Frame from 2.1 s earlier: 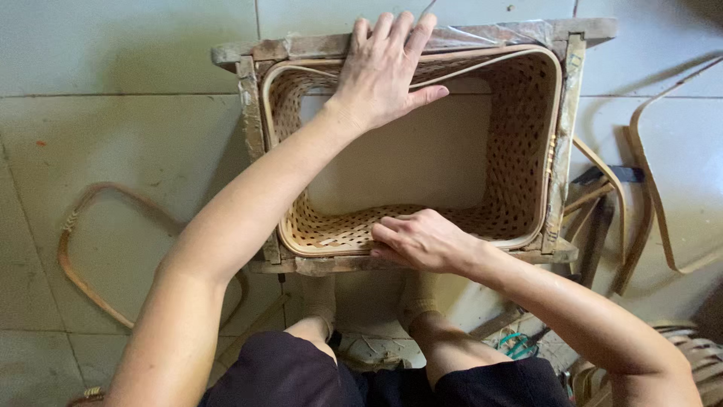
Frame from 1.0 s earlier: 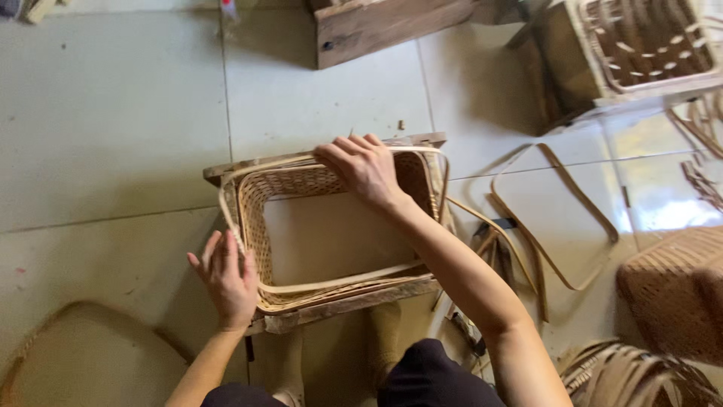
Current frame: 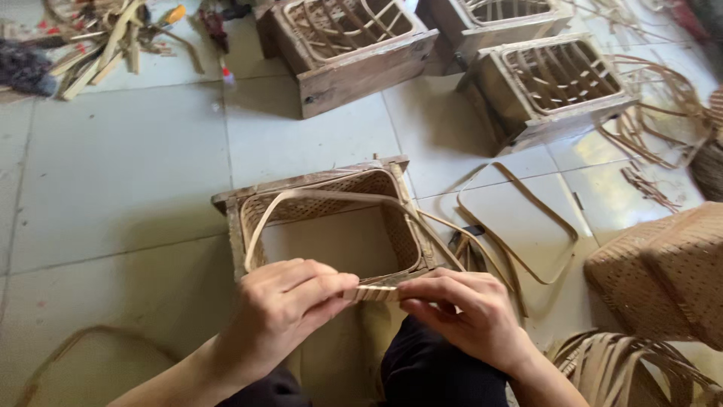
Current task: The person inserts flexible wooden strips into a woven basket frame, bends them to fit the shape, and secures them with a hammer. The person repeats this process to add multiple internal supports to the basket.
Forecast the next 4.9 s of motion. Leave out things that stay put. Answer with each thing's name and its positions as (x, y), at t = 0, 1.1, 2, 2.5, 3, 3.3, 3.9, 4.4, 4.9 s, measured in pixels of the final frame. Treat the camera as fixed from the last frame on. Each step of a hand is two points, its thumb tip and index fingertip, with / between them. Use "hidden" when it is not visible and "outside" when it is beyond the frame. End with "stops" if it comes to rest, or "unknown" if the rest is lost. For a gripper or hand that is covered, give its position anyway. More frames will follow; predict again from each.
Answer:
bent bamboo rim hoop: (373, 293) (372, 298) (354, 51) (354, 121) (326, 163) (317, 159) (321, 162) (340, 163) (330, 288)
left hand: (351, 296)/(351, 281) (356, 308)/(349, 286) (244, 176)/(246, 179) (240, 220)/(233, 203) (279, 301)/(278, 288) (280, 301)/(274, 289) (291, 323)/(281, 295) (295, 320)/(279, 302) (276, 314)/(258, 311)
right hand: (406, 304)/(403, 287) (417, 311)/(402, 285) (348, 267)/(330, 223) (362, 269)/(325, 252) (348, 286)/(316, 279) (333, 283)/(313, 278) (334, 284)/(320, 284) (392, 257)/(380, 241) (532, 372)/(544, 355)

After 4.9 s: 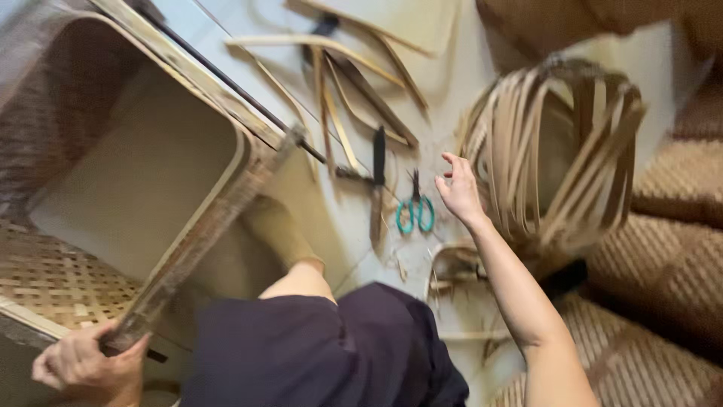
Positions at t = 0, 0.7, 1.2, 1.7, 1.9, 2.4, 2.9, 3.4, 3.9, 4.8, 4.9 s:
bent bamboo rim hoop: (186, 237) (184, 213) outside outside outside outside outside (178, 221) outside outside outside
wooden clamp with black band: (452, 271) (435, 256) (306, 302) outside outside outside outside stops
left hand: (141, 322)/(113, 340) (149, 325)/(109, 337) (138, 342)/(86, 352) (154, 336)/(98, 342) (161, 337)/(102, 340) (161, 335)/(99, 339) (140, 336)/(88, 340) (132, 343)/(83, 344) (132, 339)/(82, 346) (144, 344)/(92, 342) (141, 343)/(90, 341)
right hand: (438, 178)/(443, 155) (444, 264)/(441, 226) (353, 350)/(308, 274) outside unknown

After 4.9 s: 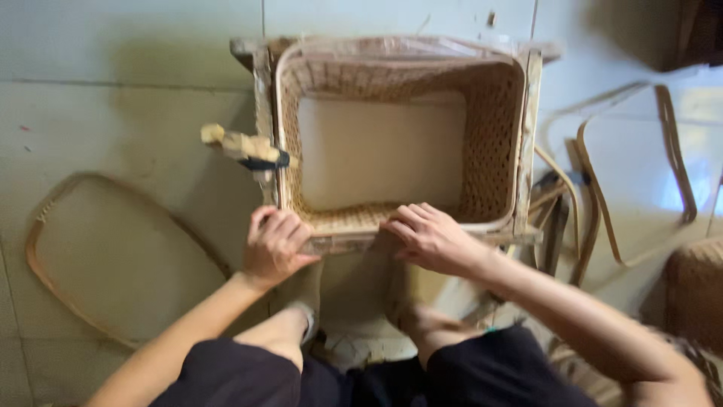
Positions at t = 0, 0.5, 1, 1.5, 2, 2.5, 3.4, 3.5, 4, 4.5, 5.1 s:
bent bamboo rim hoop: (401, 43) (385, 56) (371, 87) (375, 93) (374, 85) (398, 76) (413, 84) (414, 88) (411, 80) (410, 81) (415, 77)
left hand: (316, 258)/(308, 230) (239, 178)/(230, 161) (276, 93)/(246, 84) (279, 97)/(250, 88) (263, 71)/(245, 56) (386, 95)/(412, 51) (390, 90)/(395, 89) (391, 91)/(395, 93) (390, 84)/(392, 87) (405, 95)/(401, 24) (420, 86)/(391, 30)
right hand: (397, 256)/(383, 223) (385, 56)/(385, 47) (381, 92)/(381, 88) (376, 96)/(376, 91) (377, 88)/(376, 80) (393, 90)/(392, 69) (505, 148)/(514, 131) (513, 140)/(515, 130) (505, 140)/(509, 131) (408, 205)/(407, 192) (362, 223)/(372, 213)

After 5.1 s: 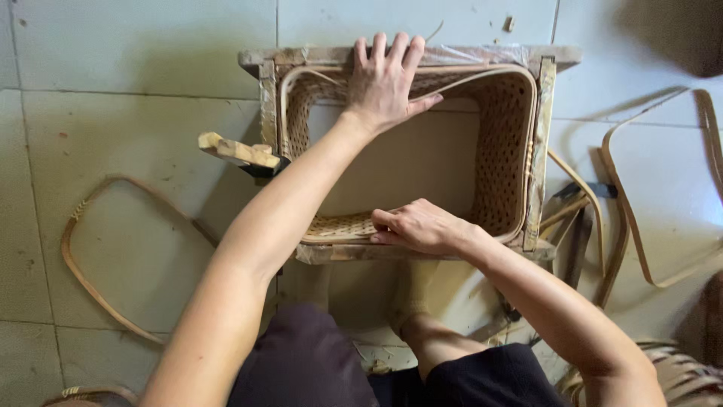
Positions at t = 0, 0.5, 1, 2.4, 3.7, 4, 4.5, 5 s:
bent bamboo rim hoop: (435, 89) (441, 88) (439, 81) (382, 99) (397, 93) (399, 97) (403, 97) (408, 96)
left hand: (441, 97)/(412, 41) (441, 97)/(414, 51) (441, 87)/(412, 46) (307, 101)/(298, 101) (295, 224)/(290, 225) (366, 253)/(376, 225) (413, 233)/(419, 221) (408, 266)/(422, 217)
right hand: (377, 235)/(388, 225) (377, 228)/(390, 217) (377, 227)/(386, 213) (383, 104)/(383, 98) (395, 229)/(379, 217) (441, 223)/(420, 205) (504, 229)/(510, 229) (455, 216)/(457, 207)

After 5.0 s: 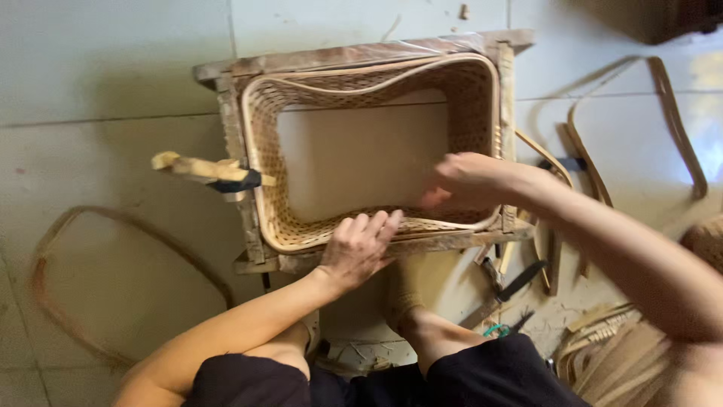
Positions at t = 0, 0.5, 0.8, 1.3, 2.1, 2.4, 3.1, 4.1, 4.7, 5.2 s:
bent bamboo rim hoop: (367, 90) (357, 92) (369, 94) (365, 91) (365, 96) (370, 93) (368, 95) (370, 97) (381, 99) (438, 71)
wooden clamp with black band: (215, 173) (215, 173) (215, 173) (215, 173) (170, 172) (172, 168) (212, 176) (149, 174) (148, 177) (192, 164)
left hand: (390, 261)/(396, 211) (391, 260)/(393, 211) (390, 255)/(391, 213) (391, 260)/(392, 215) (396, 254)/(381, 249) (396, 254)/(382, 250) (396, 269)/(399, 227) (381, 261)/(367, 248) (386, 261)/(378, 238) (396, 198)/(384, 156)
right hand: (430, 205)/(431, 195) (414, 245)/(397, 212) (427, 252)/(418, 217) (378, 223)/(358, 158) (155, 121)/(167, 183) (159, 115)/(173, 179) (241, 128)/(210, 106) (152, 150)/(120, 130) (158, 146)/(152, 165) (348, 98)/(331, 73)

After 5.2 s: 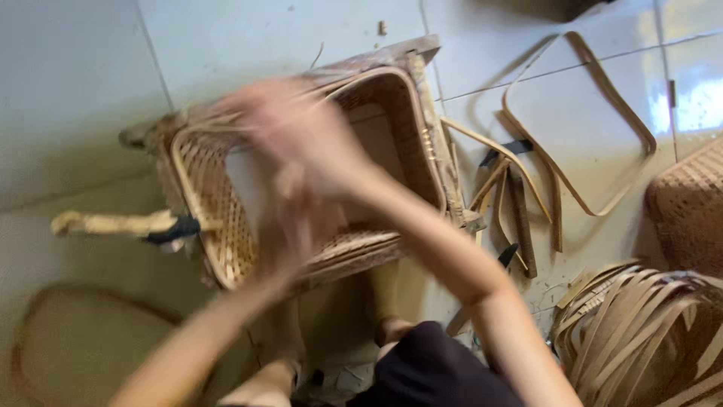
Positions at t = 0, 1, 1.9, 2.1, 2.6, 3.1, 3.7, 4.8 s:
bent bamboo rim hoop: (339, 88) (309, 97) (298, 102) (299, 101) (299, 128) (299, 128) (299, 128) (286, 176)
woven basket in wooden frame: (311, 181) (312, 178) (304, 176) (305, 178) (282, 187) (299, 184) (266, 188) (272, 218)
wooden clamp with black band: (136, 226) (136, 226) (77, 222) (79, 219) (115, 221) stops
dark wooden hammering stick: (521, 220) (521, 220) (521, 220) (521, 220) (521, 220) (521, 220) (521, 220) (586, 247)
left hand: (343, 212)/(322, 175) (318, 103)/(278, 70) (323, 105)/(282, 72) (324, 106)/(284, 74) (337, 134)/(287, 69) (354, 259)/(370, 235) (351, 294)/(358, 271) (363, 269)/(364, 255)
right hand: (258, 131)/(236, 111) (394, 105)/(388, 59) (17, 172)/(69, 233) (27, 169)/(74, 230) (246, 183)/(234, 156) (453, 244)/(460, 219) (493, 244)/(497, 226) (648, 152)/(646, 135)

